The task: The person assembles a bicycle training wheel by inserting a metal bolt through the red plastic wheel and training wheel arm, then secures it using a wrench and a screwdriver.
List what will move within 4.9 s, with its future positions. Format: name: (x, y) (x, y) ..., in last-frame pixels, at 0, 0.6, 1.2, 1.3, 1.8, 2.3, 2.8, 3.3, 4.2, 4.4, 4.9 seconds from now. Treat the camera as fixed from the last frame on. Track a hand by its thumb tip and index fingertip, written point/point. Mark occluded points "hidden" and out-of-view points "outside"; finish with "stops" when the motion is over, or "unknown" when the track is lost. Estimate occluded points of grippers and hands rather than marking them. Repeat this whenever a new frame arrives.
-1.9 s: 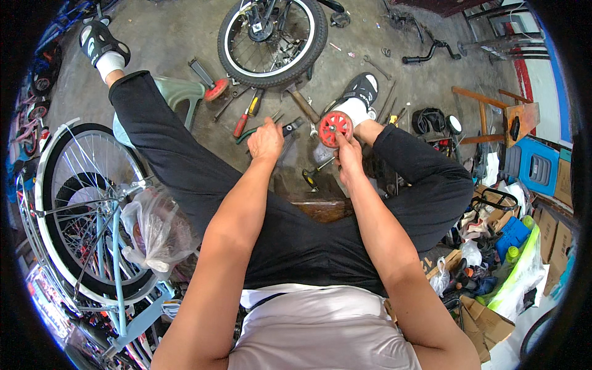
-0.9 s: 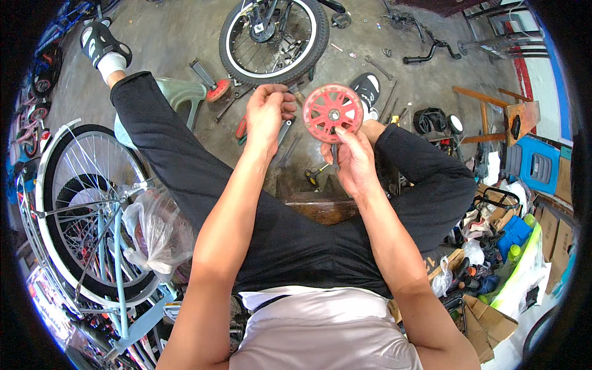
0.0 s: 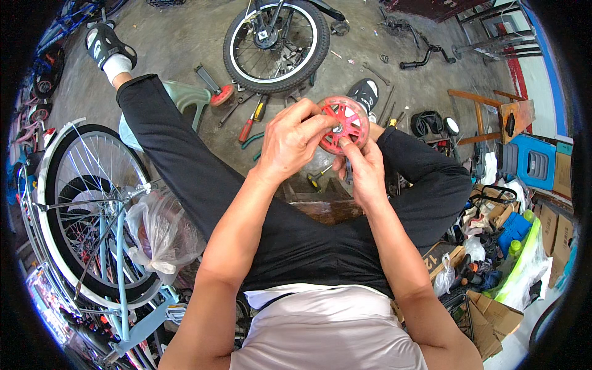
red plastic training wheel: (341, 125) (343, 126) (347, 124) (346, 123) (347, 122) (332, 118) (331, 121) (324, 111) (327, 113) (328, 113) (331, 118)
metal axle bolt: (337, 129) (338, 128) (347, 124) (346, 123) (337, 125) (344, 117) (337, 122) (379, 121) (344, 123) stops
small metal wrench: (349, 170) (351, 168) (351, 165) (351, 165) (353, 152) (355, 139) (357, 125) (405, 125) (369, 124) (365, 125) (363, 132)
small metal nut: (336, 129) (338, 128) (347, 124) (346, 123) (335, 125) hidden hidden hidden hidden hidden hidden
left hand: (325, 131)/(333, 121) (324, 127)/(326, 122) (328, 126)/(323, 119) (322, 121)/(317, 110) (332, 126)/(329, 123) (324, 122)/(330, 109) (315, 106)/(333, 111) (302, 93)/(323, 99) (312, 100)/(322, 99) (318, 105)/(320, 101) (326, 113)/(317, 112)
right hand: (343, 139)/(340, 137) (346, 138)/(341, 137) (356, 134)/(347, 132) (356, 135)/(347, 132) (341, 143)/(360, 117) (344, 127)/(354, 107) (334, 129)/(347, 128) (385, 125)/(392, 120) (346, 131)/(355, 126) (344, 131)/(353, 126) (344, 133)/(351, 127)

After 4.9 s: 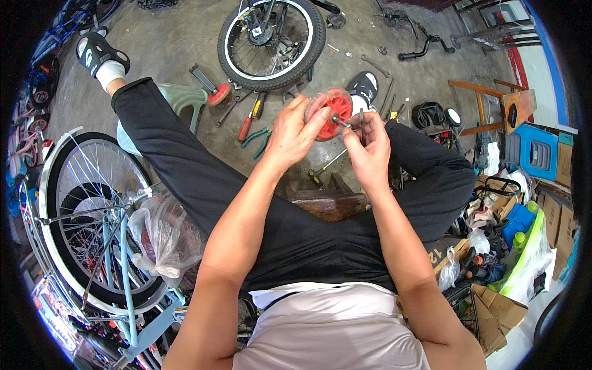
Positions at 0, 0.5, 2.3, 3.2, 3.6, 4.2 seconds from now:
red plastic training wheel: (329, 115) (328, 116) (284, 129) (334, 67) stops
metal axle bolt: (341, 122) (335, 120) (291, 118) (342, 63) (335, 63) (335, 65)
small metal wrench: (363, 128) (362, 123) (335, 123) (346, 46) (365, 53) (365, 53)
left hand: (324, 110)/(315, 109) (326, 110)/(314, 114) (280, 120)/(281, 134) (330, 70)/(331, 76) (327, 70)/(326, 81) (298, 125)/(295, 127)
right hand: (343, 129)/(350, 123) (340, 125)/(351, 118) (323, 135)/(328, 133) (352, 50)/(349, 47) (359, 67)/(357, 65) (364, 65)/(362, 63)

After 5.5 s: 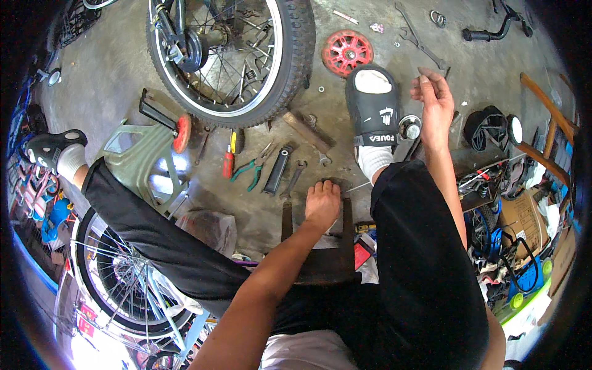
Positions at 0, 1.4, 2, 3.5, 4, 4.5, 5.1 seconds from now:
yellow-handled screwdriver: hidden hidden hidden (457, 201) (457, 201) (457, 201) (474, 130)
left hand: (336, 198)/(332, 193) (240, 156)/(228, 151) (252, 148)/(235, 144) (279, 118)/(273, 112) (281, 117)/(276, 111) (282, 118)/(277, 112) (363, 124)/(361, 113)
right hand: (423, 78)/(419, 70) (399, 70)/(403, 61) (411, 128)/(414, 124) (437, 203)/(433, 201) (437, 209)/(444, 204) (441, 209)/(447, 198) (462, 158)/(484, 151)

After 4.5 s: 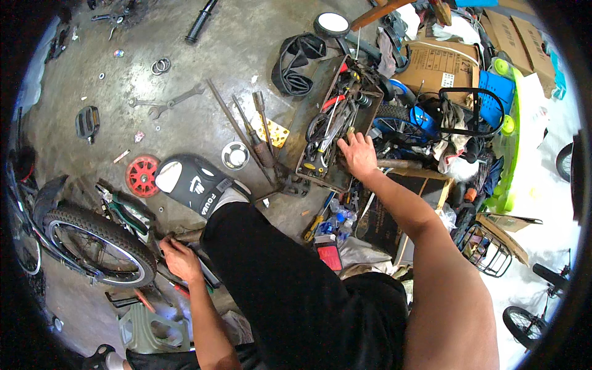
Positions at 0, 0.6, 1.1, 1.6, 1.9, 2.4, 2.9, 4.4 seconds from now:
metal axle bolt: (142, 177) (142, 177) (142, 177) (144, 164) (149, 145) stops
yellow-handled screwdriver: (351, 135) (188, 167) (159, 224) (162, 221) (163, 222) (144, 217) (137, 205) (134, 202)
left hand: (172, 240)/(168, 239) (171, 231)/(173, 216) (173, 230)/(169, 227) (176, 228)/(167, 223) (179, 227)/(169, 224) (169, 228)/(154, 214) (163, 219)/(157, 213) (163, 208)/(160, 207)
right hand: (348, 155)/(342, 142) (221, 184)/(211, 169) (148, 179)/(145, 167) (148, 168)/(150, 155) (160, 133)/(164, 122) (146, 157)/(144, 148) (146, 160)/(149, 150) (146, 158)/(144, 150)

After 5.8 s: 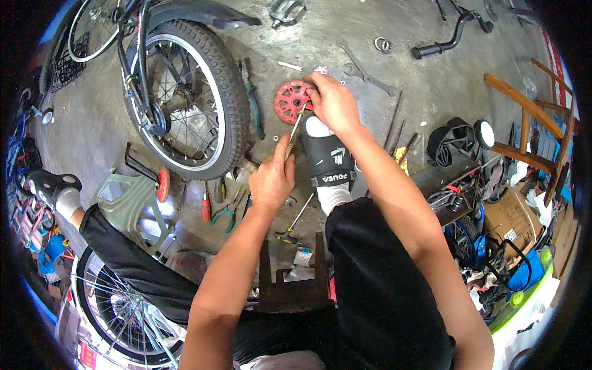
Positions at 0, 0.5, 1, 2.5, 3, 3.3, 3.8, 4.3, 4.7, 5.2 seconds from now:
yellow-handled screwdriver: (291, 141) (287, 149) (275, 188) (261, 195) (261, 195) (261, 195) (261, 195) (278, 191) (271, 190) (260, 200)
round metal bearing: (305, 105) (305, 111) (332, 106) (335, 115) (329, 117) (330, 115) (335, 114) (345, 97) stops
left hand: (291, 160)/(284, 134) (291, 164)/(284, 138) (270, 194)/(261, 184) (309, 156)/(307, 119) (315, 142)/(317, 99) (315, 143)/(320, 95) (323, 143)/(328, 97) (275, 198)/(271, 181) (271, 203)/(261, 192) (265, 213)/(256, 205)
right hand: (311, 91)/(310, 81) (309, 118)/(303, 107) (332, 110)/(337, 102) (335, 118)/(341, 85) (329, 121)/(338, 88) (328, 120)/(336, 86) (335, 117)/(342, 86) (371, 111)/(383, 96) (332, 104)/(335, 88) (300, 93)/(304, 77)

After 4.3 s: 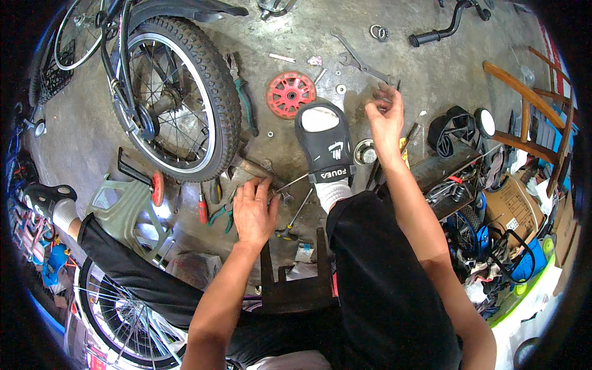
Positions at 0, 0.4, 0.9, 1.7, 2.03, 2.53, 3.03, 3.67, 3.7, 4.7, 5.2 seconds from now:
red plastic training wheel: (290, 95) (290, 95) (293, 90) (287, 108) stops
yellow-handled screwdriver: (276, 191) (268, 190) (257, 202) (265, 187) (271, 153) (275, 146) (280, 131) (277, 141) (277, 140) (261, 162) (254, 176)
round metal bearing: hidden hidden hidden (288, 109) (288, 109) (288, 109) (286, 111) (285, 109) (287, 109) (303, 109) (362, 98)
left hand: (273, 198)/(268, 180) (269, 203)/(258, 192) (264, 213)/(254, 206) (271, 193)/(261, 184) (273, 161)/(267, 148) (277, 160)/(270, 147) (280, 152)/(272, 152) (275, 157)/(270, 142) (274, 158)/(270, 140) (258, 175)/(256, 160) (260, 187)/(250, 186)
right hand: (369, 103)/(381, 87) (329, 98)/(331, 80) (295, 88)/(297, 70) (306, 95)/(303, 81) (295, 92)/(285, 81) (293, 91)/(288, 81) (289, 91)/(286, 83) (283, 91)/(283, 84) (283, 91)/(283, 84) (303, 119)/(305, 100) (355, 103)/(366, 96)

